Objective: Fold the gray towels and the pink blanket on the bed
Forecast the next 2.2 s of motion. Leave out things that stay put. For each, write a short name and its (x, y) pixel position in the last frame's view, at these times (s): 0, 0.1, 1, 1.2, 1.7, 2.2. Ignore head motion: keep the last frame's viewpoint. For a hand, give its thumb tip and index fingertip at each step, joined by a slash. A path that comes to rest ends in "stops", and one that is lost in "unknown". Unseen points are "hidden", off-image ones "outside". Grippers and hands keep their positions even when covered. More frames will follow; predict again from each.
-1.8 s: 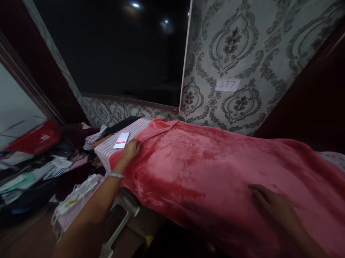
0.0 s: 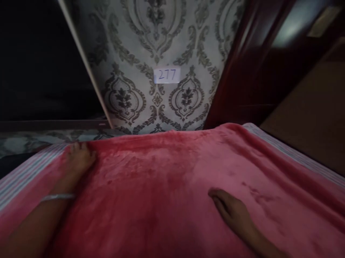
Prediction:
pink fleece blanket: (172, 190) (168, 186) (185, 180) (186, 179) (188, 179) (184, 179)
left hand: (95, 148)/(86, 146) (118, 153)/(115, 147) (171, 170)/(168, 162) stops
right hand: (215, 197)/(207, 195) (215, 196)/(206, 193) (307, 165)/(306, 154) (301, 167)/(292, 159) (289, 168)/(277, 164) (255, 159)/(249, 160)

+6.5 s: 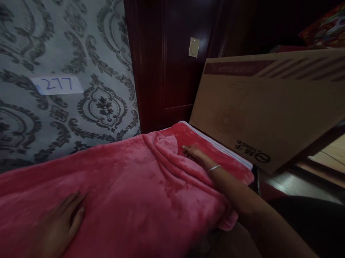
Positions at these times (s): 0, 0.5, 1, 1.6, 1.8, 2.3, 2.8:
pink fleece blanket: (105, 201) (109, 196) (120, 190) (120, 184) (120, 186) (120, 194) (115, 195)
left hand: (80, 208)/(87, 193) (90, 173)/(93, 168) (112, 147)/(111, 148) (111, 145)/(110, 144) (113, 143)/(110, 142) (129, 182)/(128, 169) (127, 196)/(126, 179)
right hand: (184, 147)/(186, 152) (185, 118)/(183, 117) (188, 118)/(187, 118) (184, 128)/(184, 124) (192, 132)/(191, 130) (224, 166)/(224, 167) (242, 163)/(240, 163)

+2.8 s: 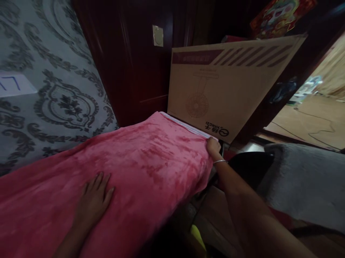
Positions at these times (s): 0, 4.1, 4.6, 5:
pink fleece blanket: (97, 190) (87, 198) (107, 202) (86, 220)
left hand: (110, 188)/(108, 175) (124, 199)/(123, 185) (118, 198)/(120, 185) (131, 236)/(131, 222)

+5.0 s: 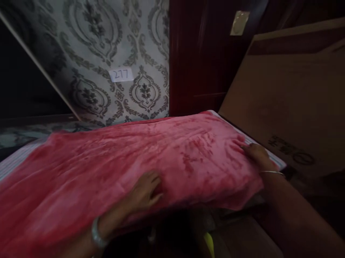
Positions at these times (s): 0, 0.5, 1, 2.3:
pink fleece blanket: (137, 165) (137, 167) (136, 166) (151, 170)
left hand: (160, 190)/(162, 182) (168, 202)/(167, 206) (152, 181)/(155, 178) (122, 195)/(121, 178)
right hand: (240, 145)/(244, 151) (263, 140)/(267, 142) unknown

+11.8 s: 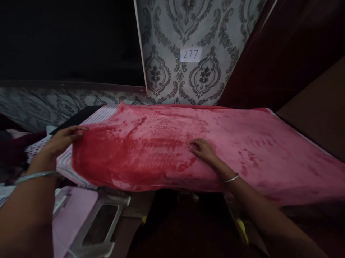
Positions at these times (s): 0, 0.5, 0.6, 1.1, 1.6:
right hand: (191, 149)/(189, 145) (191, 147)/(189, 148) (192, 146)/(190, 148) (201, 139)/(197, 142) (200, 150)/(202, 152)

